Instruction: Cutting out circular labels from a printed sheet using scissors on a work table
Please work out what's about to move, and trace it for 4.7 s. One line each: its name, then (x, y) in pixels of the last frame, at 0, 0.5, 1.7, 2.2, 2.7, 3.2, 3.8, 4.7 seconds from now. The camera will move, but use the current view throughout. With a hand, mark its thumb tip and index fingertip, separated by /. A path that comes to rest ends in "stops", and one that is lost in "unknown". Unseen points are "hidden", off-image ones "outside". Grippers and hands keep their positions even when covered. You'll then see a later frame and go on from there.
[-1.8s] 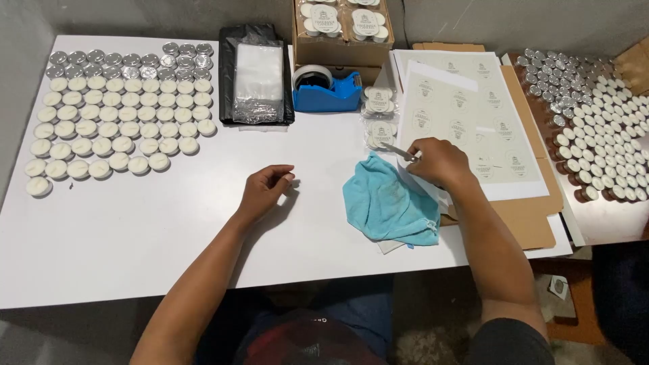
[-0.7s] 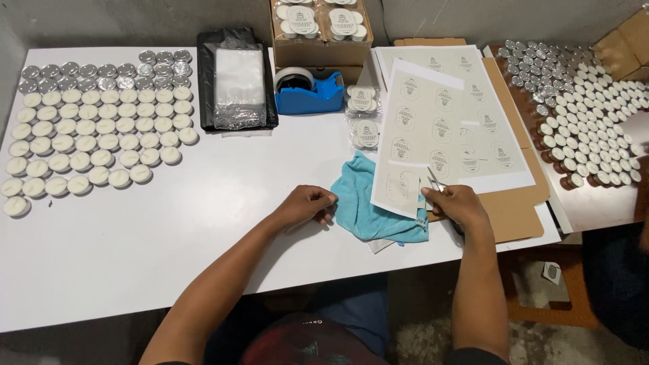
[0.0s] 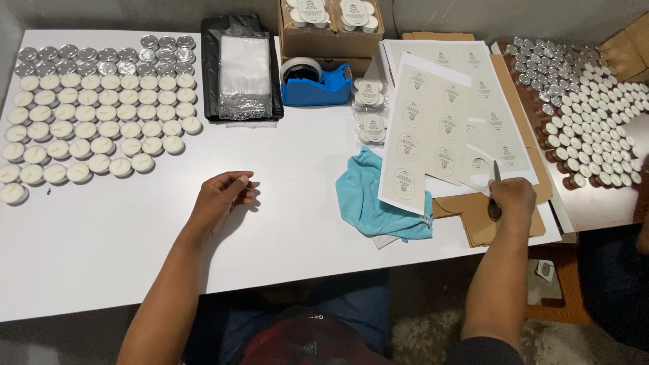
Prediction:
black-handled scissors: (497, 186) (480, 181) (476, 194) (476, 194) (473, 189) (476, 190) (481, 191) (308, 217)
printed label sheet: (425, 128) (425, 128) (403, 134) (348, 161) (329, 163) stops
left hand: (247, 178)/(252, 177) (244, 179)/(250, 174) (249, 180)/(256, 176) (275, 188)/(270, 187) (241, 178)/(235, 175) (232, 180)/(234, 173) (229, 181)/(234, 173) (238, 179)/(237, 174)
right hand: (491, 182)/(496, 191) (482, 186)/(484, 182) (389, 182)/(391, 176) (302, 224)/(300, 224) (469, 201)/(477, 196) (472, 206)/(481, 204) (475, 208)/(489, 199) (323, 217)/(305, 218)

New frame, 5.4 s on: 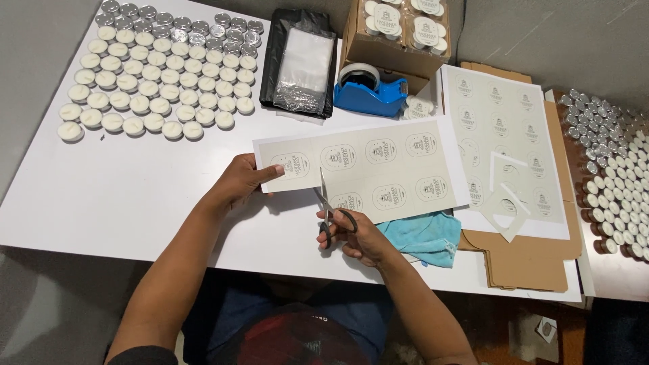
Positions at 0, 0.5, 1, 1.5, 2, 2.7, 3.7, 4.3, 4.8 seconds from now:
black-handled scissors: (329, 210) (334, 210) (333, 206) (334, 204) (334, 203) (335, 204) (338, 192) stops
printed label sheet: (371, 170) (374, 176) (379, 174) (380, 169) (379, 167) (379, 166) stops
right hand: (335, 209)/(318, 213) (341, 207)/(321, 214) (328, 214)/(322, 210) (328, 217)/(326, 208) (326, 218)/(327, 206) (326, 219)/(328, 205) (334, 206)/(332, 193) (331, 206)/(332, 190) (328, 210)/(329, 192)

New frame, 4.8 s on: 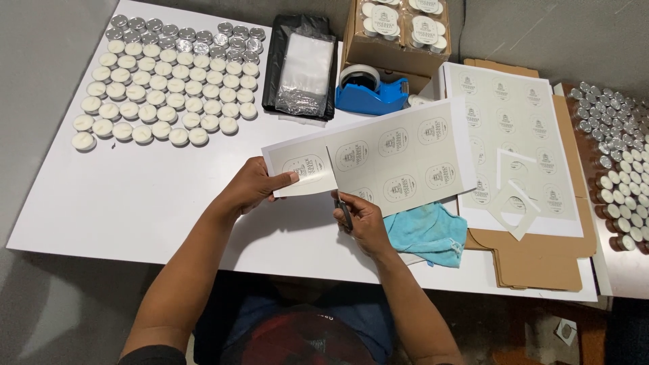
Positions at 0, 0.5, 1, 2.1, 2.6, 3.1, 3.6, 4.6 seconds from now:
black-handled scissors: (338, 194) (345, 187) (344, 187) (350, 184) (499, 163) (503, 164) (601, 236) (365, 143)
printed label sheet: (383, 162) (394, 165) (390, 165) (406, 175) (406, 175) (405, 174) (506, 187) (508, 188)
square single-label paper piece: hidden hidden hidden (309, 169) (276, 157) (276, 154) (284, 158) (322, 158)
left hand: (296, 175)/(297, 167) (303, 182)/(305, 173) (303, 182)/(305, 171) (306, 175)/(305, 164) (276, 165)/(271, 145) (267, 160)/(242, 137) (276, 173)/(271, 142) (308, 155)/(306, 122)
right hand: (331, 211)/(332, 193) (337, 200)/(336, 185) (336, 204)/(338, 186) (341, 200)/(345, 185) (481, 169)/(503, 169) (477, 182)/(494, 167) (566, 229)/(587, 232) (346, 161)/(356, 137)

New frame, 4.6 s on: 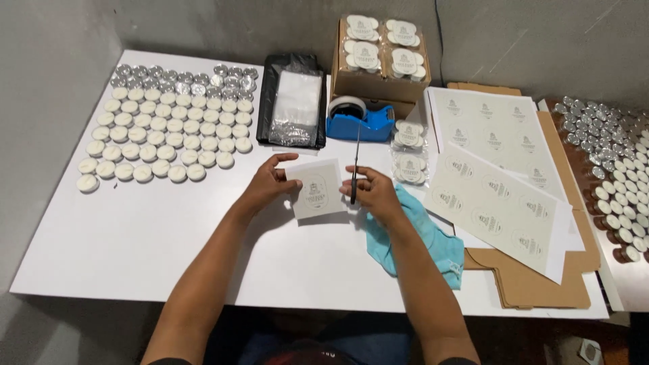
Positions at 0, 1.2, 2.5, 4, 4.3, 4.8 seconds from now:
black-handled scissors: (355, 172) (334, 193) stops
square single-label paper piece: (315, 189) (293, 135) (311, 150) stops
left hand: (301, 187)/(298, 155) (293, 154)/(277, 125) (311, 171)/(297, 143) stops
right hand: (338, 191)/(347, 168) (328, 209)/(333, 182) (329, 210)/(333, 173) stops

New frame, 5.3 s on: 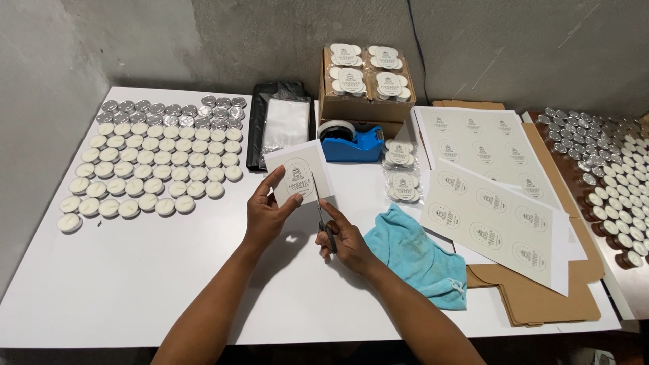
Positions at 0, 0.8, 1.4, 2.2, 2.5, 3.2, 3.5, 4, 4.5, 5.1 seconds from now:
square single-label paper piece: (298, 175) (302, 178) (307, 182) (308, 181) (307, 181) (306, 180) (306, 180) (304, 181) (309, 185) (311, 187)
left hand: (299, 198)/(282, 168) (302, 199)/(285, 170) (308, 206)/(293, 174) (308, 204)/(292, 173) (307, 204)/(291, 172) (306, 203)/(290, 172) (305, 203)/(289, 173) (304, 203)/(288, 172) (307, 208)/(294, 176) (310, 210)/(297, 178)
right hand: (321, 234)/(321, 203) (321, 233)/(324, 200) (324, 231)/(331, 195) (325, 230)/(328, 197) (324, 231)/(325, 200) (323, 231)/(325, 201) (324, 231)/(324, 201) (323, 231)/(324, 201) (324, 230)/(327, 199) (325, 229)/(329, 199)

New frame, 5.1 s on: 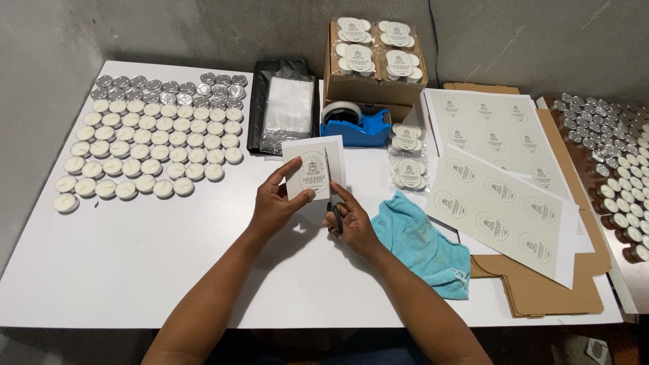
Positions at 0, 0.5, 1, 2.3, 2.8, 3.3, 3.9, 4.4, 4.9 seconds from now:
right hand: (327, 214)/(332, 183) (327, 214)/(332, 183) (334, 211)/(337, 180) (335, 210)/(338, 180) stops

